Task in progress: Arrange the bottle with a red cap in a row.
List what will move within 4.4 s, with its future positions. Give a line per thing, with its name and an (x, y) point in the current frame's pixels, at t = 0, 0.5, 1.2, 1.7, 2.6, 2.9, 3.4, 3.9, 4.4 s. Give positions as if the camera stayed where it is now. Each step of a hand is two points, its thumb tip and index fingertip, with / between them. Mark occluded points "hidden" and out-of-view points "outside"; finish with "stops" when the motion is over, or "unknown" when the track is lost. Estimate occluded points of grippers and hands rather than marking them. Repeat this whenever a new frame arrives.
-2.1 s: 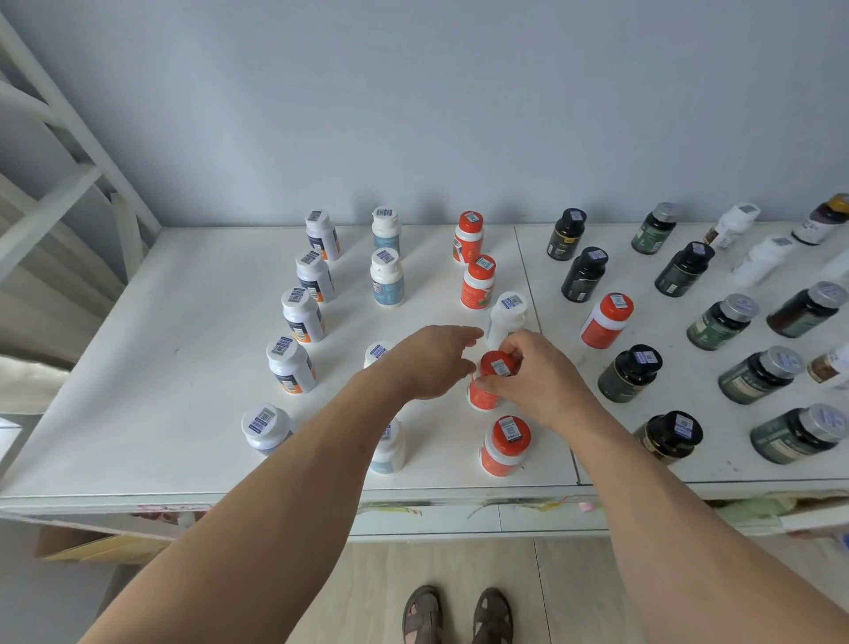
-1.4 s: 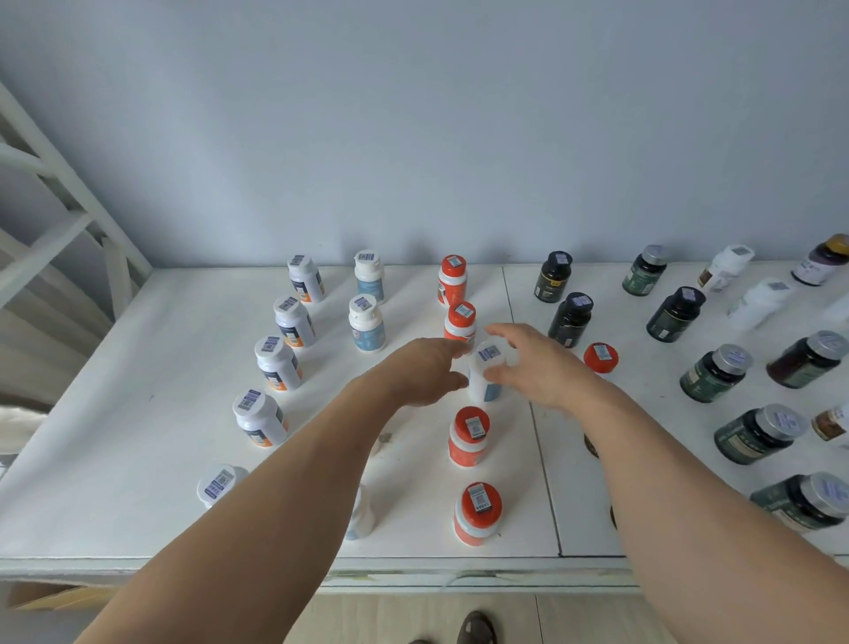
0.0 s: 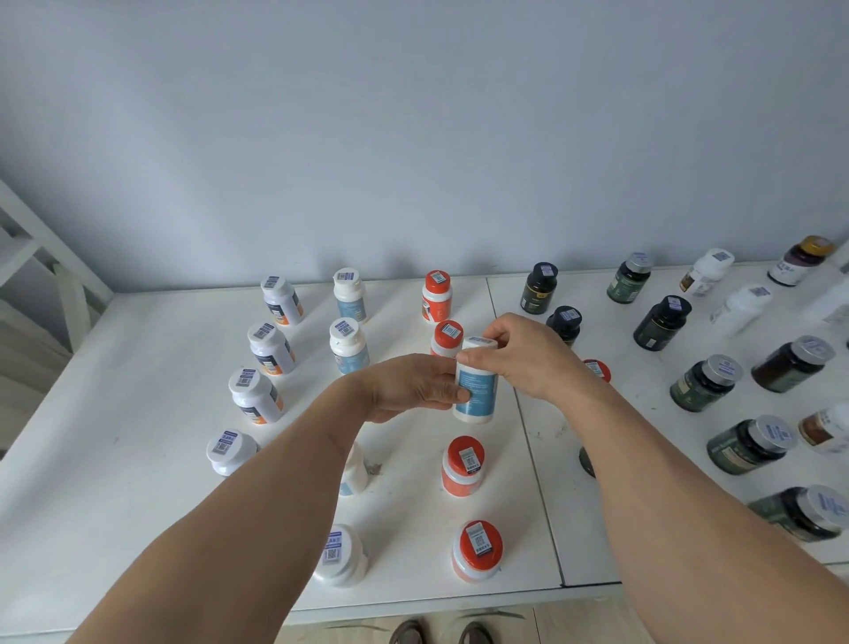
white bottle with blue label: (476, 380) (440, 375) (340, 388) (335, 391) (347, 388) stops
red-capped bottle: (447, 339) (447, 339) (447, 339) (447, 339) (448, 344) (457, 335) (449, 334) (453, 343) (452, 355)
left hand: (469, 390)/(475, 372) (406, 372)/(403, 355) (320, 379)/(324, 364) (315, 368)/(323, 353) (438, 350)/(436, 324) (451, 352)/(442, 328) (446, 338)/(452, 326) (430, 346)/(432, 316) (432, 331)/(433, 312)
right hand: (456, 347)/(477, 342) (429, 363)/(441, 334) (329, 385)/(350, 361) (326, 395)/(348, 361) (440, 341)/(442, 314) (447, 324)/(452, 305) (436, 314)/(446, 298) (440, 334)/(453, 309) (436, 349)/(452, 316)

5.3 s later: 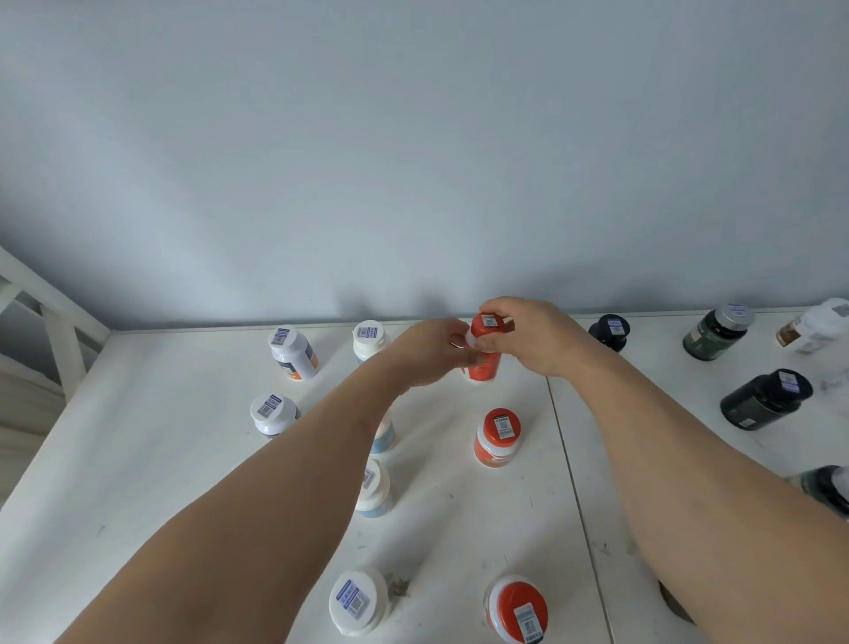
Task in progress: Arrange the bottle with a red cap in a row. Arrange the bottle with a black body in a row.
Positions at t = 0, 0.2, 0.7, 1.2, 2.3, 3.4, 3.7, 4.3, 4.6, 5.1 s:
red-capped bottle: (483, 347) (489, 342) (494, 341) (493, 361) stops
left hand: (487, 354)/(481, 341) (489, 349)/(495, 329) (489, 341)/(494, 328) (463, 354)/(459, 340) (570, 475)/(553, 443) outside outside outside outside outside
right hand: (468, 338)/(477, 316) (476, 325)/(487, 307) (478, 315)/(499, 305) (477, 353)/(498, 327) (597, 483)/(586, 447) outside outside outside outside outside

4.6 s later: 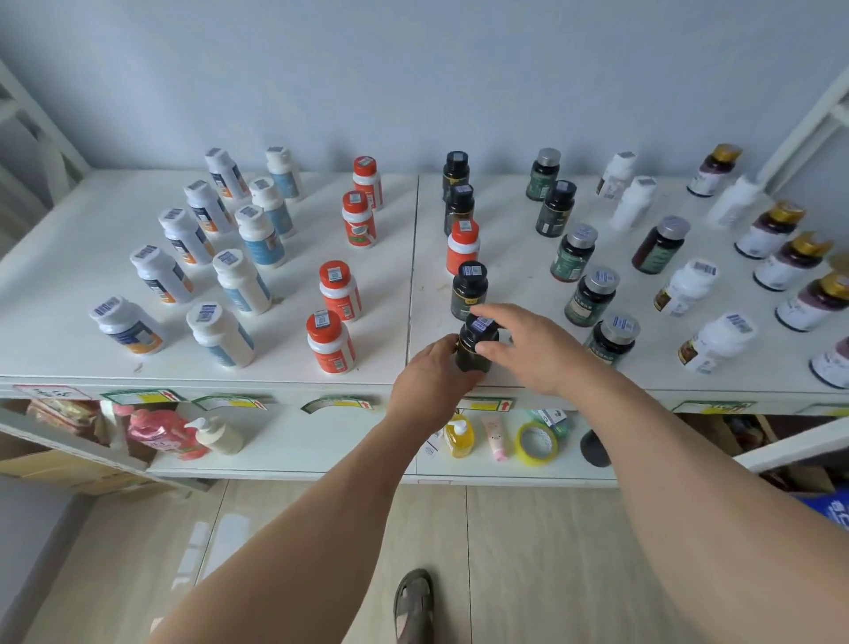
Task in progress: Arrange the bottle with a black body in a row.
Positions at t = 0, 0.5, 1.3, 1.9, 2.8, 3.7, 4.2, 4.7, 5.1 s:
left hand: (482, 367)/(467, 348) (465, 355)/(466, 338) (453, 353)/(443, 322) (447, 314)/(438, 286) (466, 293)/(461, 276) (455, 289)/(450, 269) (445, 259)/(439, 235) (459, 248)/(442, 228) (462, 243)/(465, 235)
right hand: (480, 342)/(474, 301) (456, 312)/(463, 285) (461, 325)/(469, 298) (471, 312)/(482, 286) (456, 259)/(463, 242) (464, 269)/(468, 249) (456, 274)/(463, 248) (453, 239)/(454, 215) (452, 211)/(463, 208)

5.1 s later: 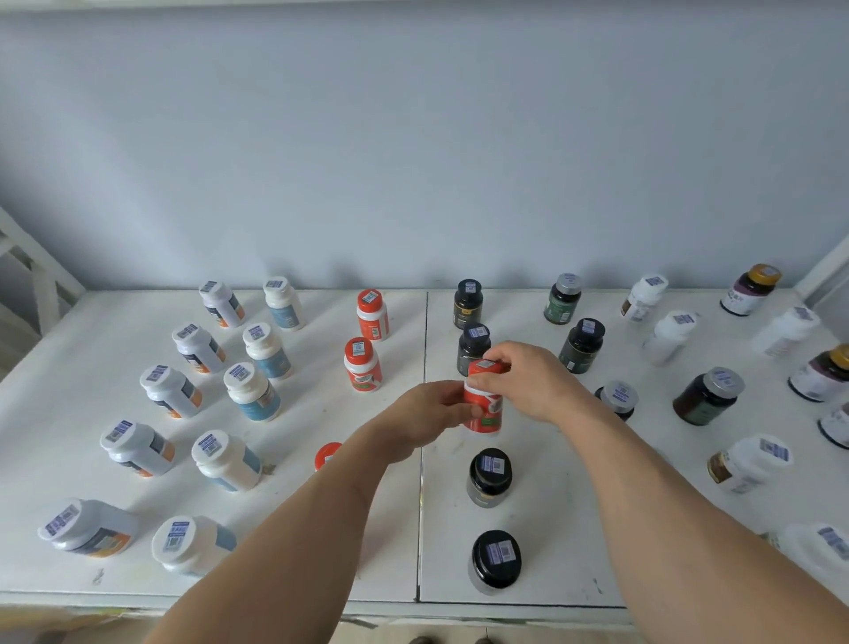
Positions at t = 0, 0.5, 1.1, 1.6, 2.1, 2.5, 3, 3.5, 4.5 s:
red-capped bottle: (484, 396) (485, 396) (468, 391) (398, 403) (350, 408) (341, 406) (341, 406) (341, 406) hidden
left hand: (480, 411)/(483, 393) (481, 400)/(485, 395) (444, 389)/(438, 370) (367, 382)/(370, 368) (327, 379)/(332, 369) (339, 362)/(343, 353) (432, 345)/(428, 331) (475, 352)/(462, 327) (467, 364)/(462, 337)
right hand: (468, 377)/(480, 367) (468, 366)/(484, 368) (452, 380)/(466, 355) (377, 399)/(400, 363) (329, 406)/(355, 372) (330, 407)/(360, 375) (467, 344)/(471, 311) (471, 331)/(471, 309) (463, 328)/(476, 317)

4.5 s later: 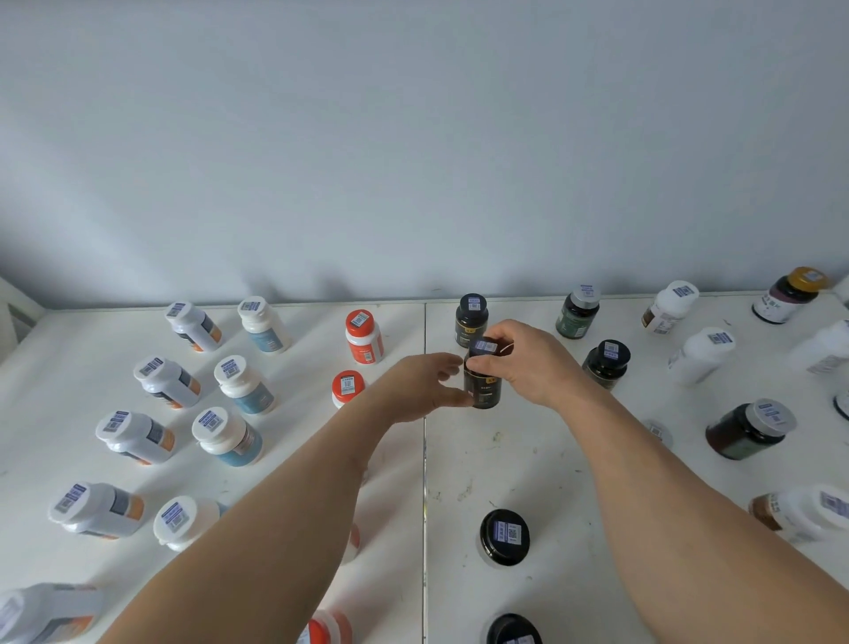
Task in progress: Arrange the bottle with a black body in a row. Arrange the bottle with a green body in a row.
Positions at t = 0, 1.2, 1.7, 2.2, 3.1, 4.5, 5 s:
left hand: (472, 398)/(465, 363) (470, 333)/(456, 315) (475, 322)/(484, 306) (474, 318)/(483, 304) (453, 312)/(452, 303) outside/(650, 627) outside/(643, 621)
right hand: (468, 360)/(482, 345) (468, 314)/(467, 297) (467, 288)/(488, 281) (465, 285)/(487, 278) (458, 313)/(481, 292) outside outside

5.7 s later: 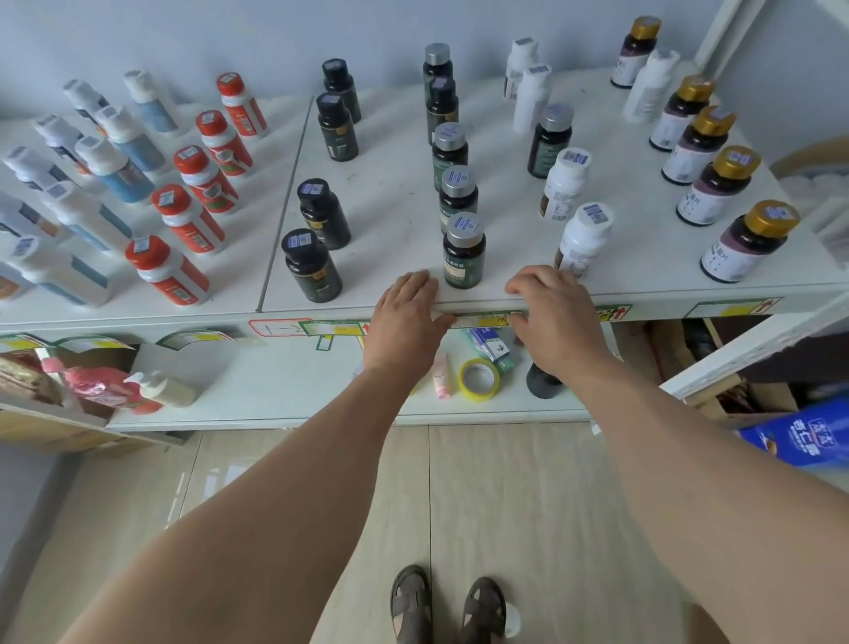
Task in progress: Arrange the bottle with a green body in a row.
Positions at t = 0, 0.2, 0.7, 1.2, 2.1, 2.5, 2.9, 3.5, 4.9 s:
green bottle with silver cap: (458, 195) (458, 195) (458, 195) (458, 195) (458, 195) (458, 195) (456, 193) (454, 158) (456, 210)
left hand: (450, 312)/(431, 277) (452, 303)/(430, 269) (459, 266)/(453, 242) (445, 252)/(454, 231) (425, 248)/(425, 219) (431, 215)/(420, 189) (449, 212)/(448, 194) (444, 172)/(457, 171) (416, 158)/(416, 137)
right hand: (516, 313)/(511, 287) (503, 289)/(510, 265) (458, 242)/(452, 202) (436, 209)/(452, 178) (446, 255)/(451, 209) (453, 177)/(459, 141) (446, 181)/(446, 150) (431, 122)/(446, 118) (440, 135)/(451, 110)

